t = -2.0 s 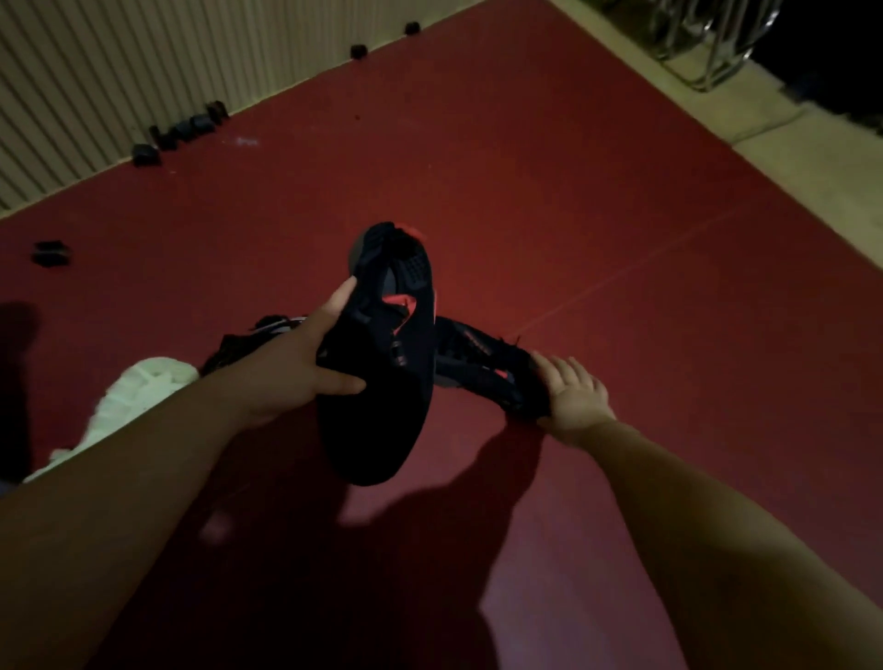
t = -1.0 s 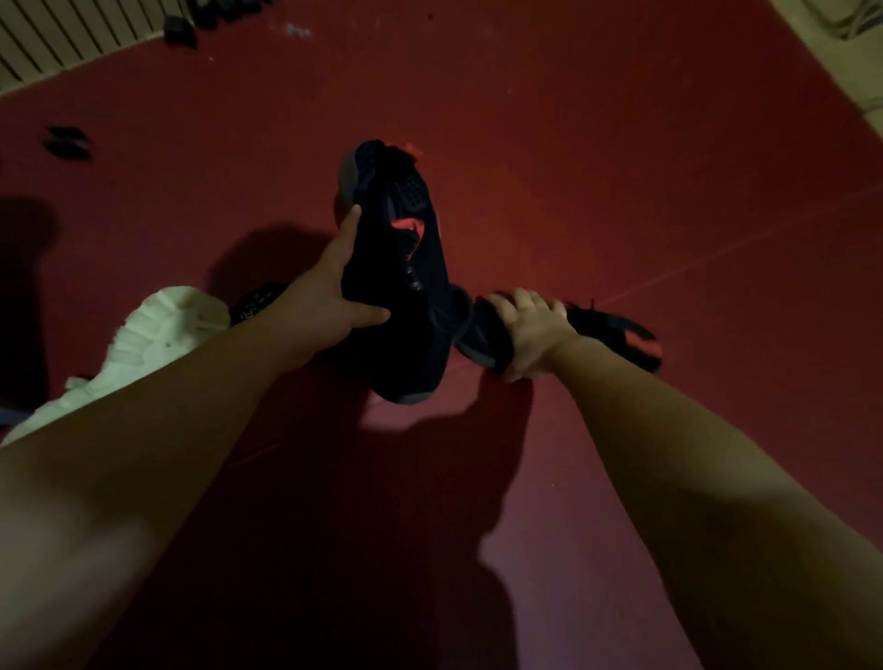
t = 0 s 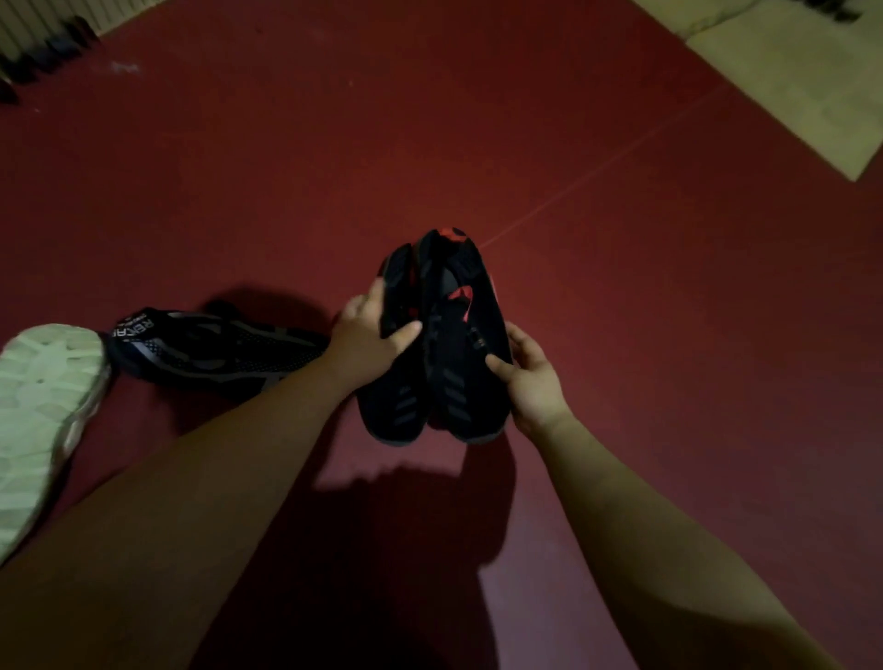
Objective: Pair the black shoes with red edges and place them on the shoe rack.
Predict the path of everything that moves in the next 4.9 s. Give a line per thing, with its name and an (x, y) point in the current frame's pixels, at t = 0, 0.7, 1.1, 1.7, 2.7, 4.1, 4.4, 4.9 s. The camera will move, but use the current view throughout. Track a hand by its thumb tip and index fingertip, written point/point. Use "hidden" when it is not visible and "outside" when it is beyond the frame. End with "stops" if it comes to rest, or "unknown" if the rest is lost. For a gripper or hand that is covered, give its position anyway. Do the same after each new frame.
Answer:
black shoe with red trim: (464, 336) (493, 360) (488, 366) (428, 319) outside hidden hidden hidden
black shoe with red trim: (396, 348) (434, 339) (418, 341) (327, 313) hidden hidden hidden hidden
left hand: (420, 326)/(377, 280) (446, 378)/(421, 291) (411, 394)/(385, 298) (323, 370)/(285, 269) unknown
right hand: (489, 360)/(497, 330) (501, 387)/(532, 357) (493, 393)/(529, 352) (430, 347)/(464, 279) outside unknown

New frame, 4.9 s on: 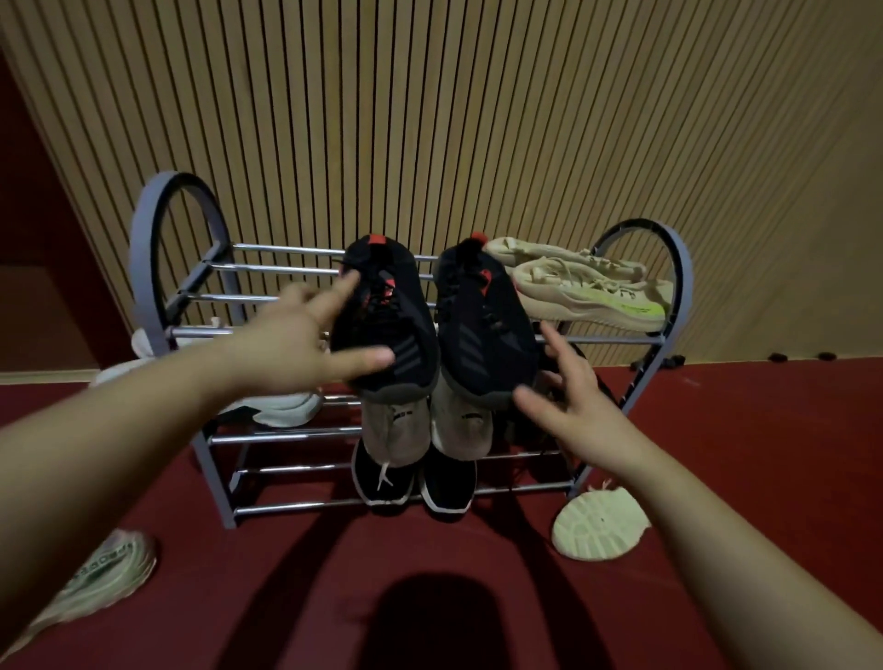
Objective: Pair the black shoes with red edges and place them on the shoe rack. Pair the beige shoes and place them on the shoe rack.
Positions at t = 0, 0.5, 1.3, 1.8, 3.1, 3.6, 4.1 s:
black shoe with red trim: (481, 321) (461, 306) (464, 288) (473, 300) stops
black shoe with red trim: (385, 318) (381, 301) (391, 289) (386, 306) stops
beige shoe with pink and gray accents: (94, 580) (94, 580) (94, 580) (94, 580) (57, 600) (232, 612) (403, 622)
left hand: (385, 359)/(358, 270) (418, 389)/(400, 293) (420, 380)/(412, 293) (212, 508)/(201, 416) (55, 645)/(40, 546) outside/(213, 559) outside/(386, 576)
right hand: (514, 388)/(536, 318) (492, 368)/(490, 310) (459, 343)/(452, 312) (306, 520)/(307, 438) outside/(177, 590) (270, 571)/(306, 555) (455, 539)/(438, 541)

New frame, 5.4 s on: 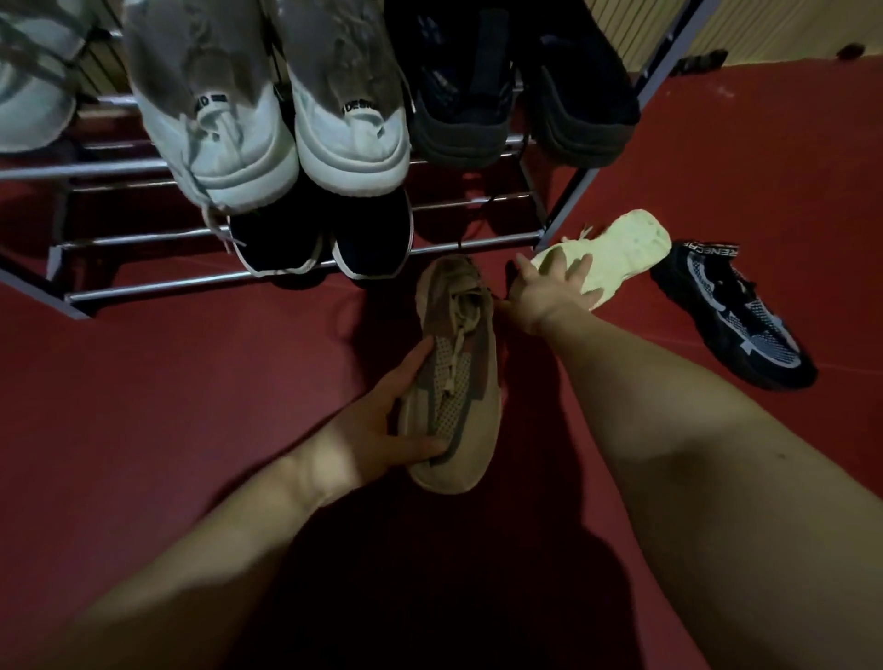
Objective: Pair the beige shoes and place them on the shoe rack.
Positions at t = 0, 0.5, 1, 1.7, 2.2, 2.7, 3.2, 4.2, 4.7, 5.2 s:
beige shoe with pink and gray accents: (453, 373) (451, 364) (390, 389) (386, 421) (617, 393) (563, 419) (571, 425) (250, 429) (296, 372) (473, 236)
beige shoe with pink and gray accents: (607, 258) (620, 262) (581, 326) (467, 460) (468, 419) (478, 424) (491, 440) (131, 452) (134, 425) (340, 342)
left hand: (441, 450)/(431, 344) (453, 432)/(432, 331) (396, 459)/(380, 336) (396, 497)/(349, 340) (459, 446)/(415, 389) (467, 469)/(436, 398) (482, 514)/(470, 396) (121, 545)/(90, 410) (115, 525)/(104, 379) (323, 419)/(296, 300)
right hand: (490, 297)/(520, 251) (528, 309)/(559, 271) (579, 384)/(633, 343) (430, 413)/(431, 375) (627, 437)/(634, 391) (580, 465)/(591, 409) (568, 493)/(618, 420) (343, 513)/(307, 411) (372, 446)/(354, 344) (491, 296)/(510, 236)

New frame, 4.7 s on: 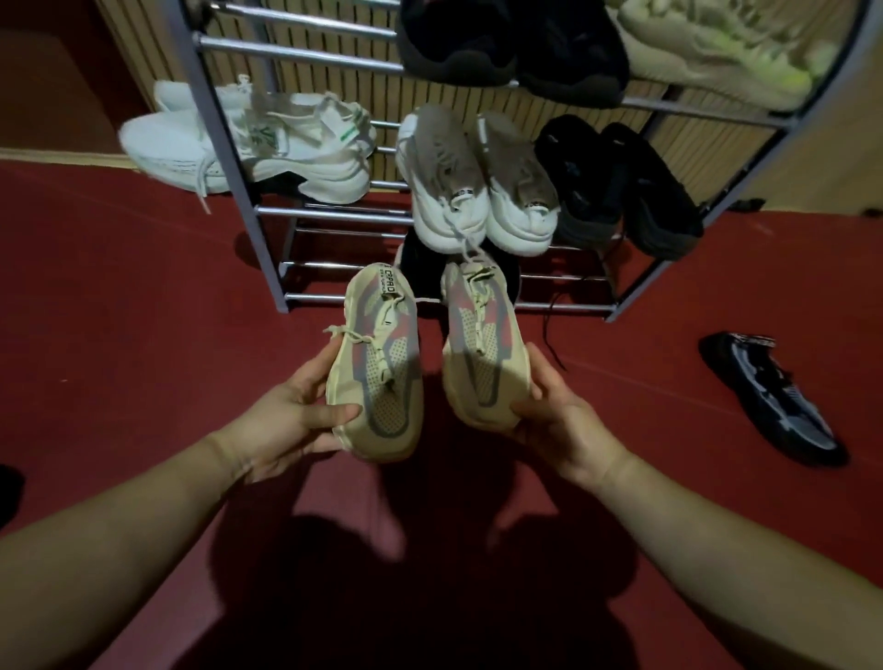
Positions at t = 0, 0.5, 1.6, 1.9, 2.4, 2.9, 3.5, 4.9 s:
beige shoe with pink and gray accents: (483, 345) (568, 293) (587, 294) (598, 295) (597, 282) stops
beige shoe with pink and gray accents: (378, 362) (497, 339) (563, 299) (570, 297) (561, 291) (560, 300) (557, 291) (549, 279)
left hand: (361, 419)/(358, 335) (484, 384)/(470, 311) (562, 324)/(555, 276) (560, 311)/(564, 269) (550, 289)/(566, 281) (568, 343)/(554, 277) (571, 328)/(558, 271) (716, 400)/(695, 338)
right hand: (507, 413)/(504, 343) (585, 337)/(599, 300) (603, 312)/(607, 306) (596, 312)/(600, 311) (598, 300)/(603, 285) (602, 303)/(603, 292) (603, 307)/(615, 287) (752, 423)/(806, 389)

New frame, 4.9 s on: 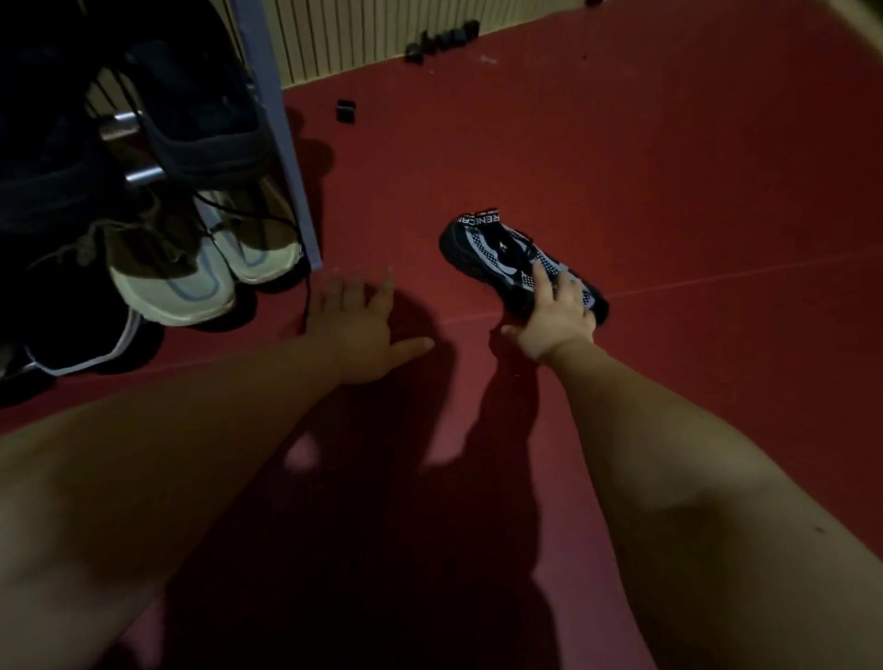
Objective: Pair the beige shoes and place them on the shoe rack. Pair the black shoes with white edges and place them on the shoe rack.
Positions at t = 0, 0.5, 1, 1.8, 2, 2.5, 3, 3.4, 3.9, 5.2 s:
black mesh shoe with white trim: (521, 268) (509, 265) (485, 320) (196, 476) (32, 587) outside hidden hidden hidden outside
left hand: (430, 338)/(389, 261) (416, 328)/(384, 266) (407, 345)/(371, 298) (137, 500)/(75, 396) outside outside unknown
right hand: (503, 324)/(543, 258) (504, 317)/(556, 241) (469, 367)/(523, 321) (204, 474)/(212, 392) (54, 567)/(62, 461) outside unknown

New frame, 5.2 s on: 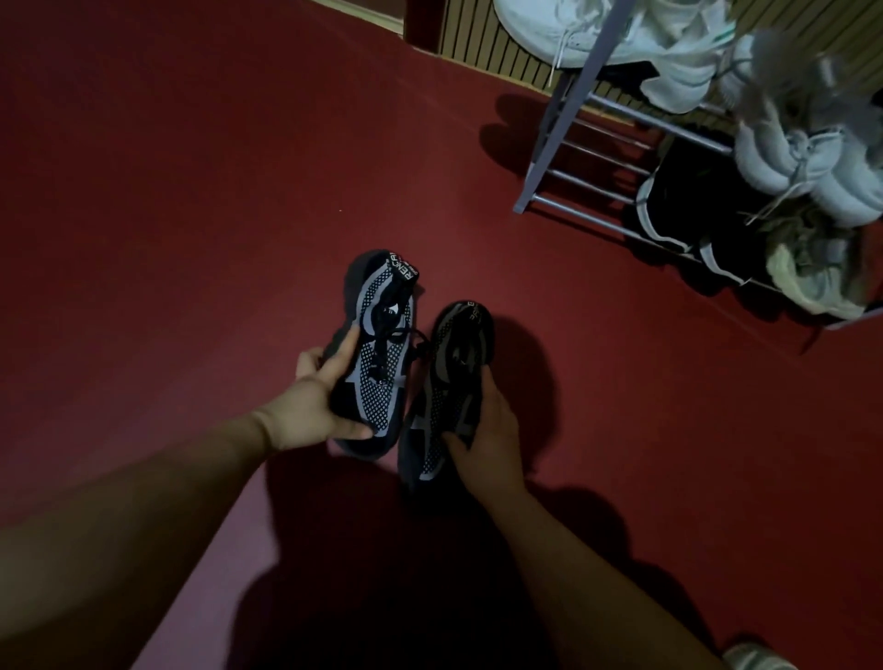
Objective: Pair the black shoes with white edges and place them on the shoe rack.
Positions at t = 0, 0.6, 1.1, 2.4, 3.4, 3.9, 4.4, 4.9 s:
black mesh shoe with white trim: (375, 352) (375, 346) (406, 286) (791, 187) outside outside outside outside
black mesh shoe with white trim: (447, 401) (448, 402) (483, 308) (735, 220) outside outside outside outside
left hand: (370, 432)/(355, 321) (371, 423)/(352, 316) (397, 351)/(375, 250) (826, 310)/(695, 118) outside outside outside outside
right hand: (440, 432)/(484, 365) (435, 454)/(516, 403) (498, 375)/(559, 315) outside outside outside outside outside

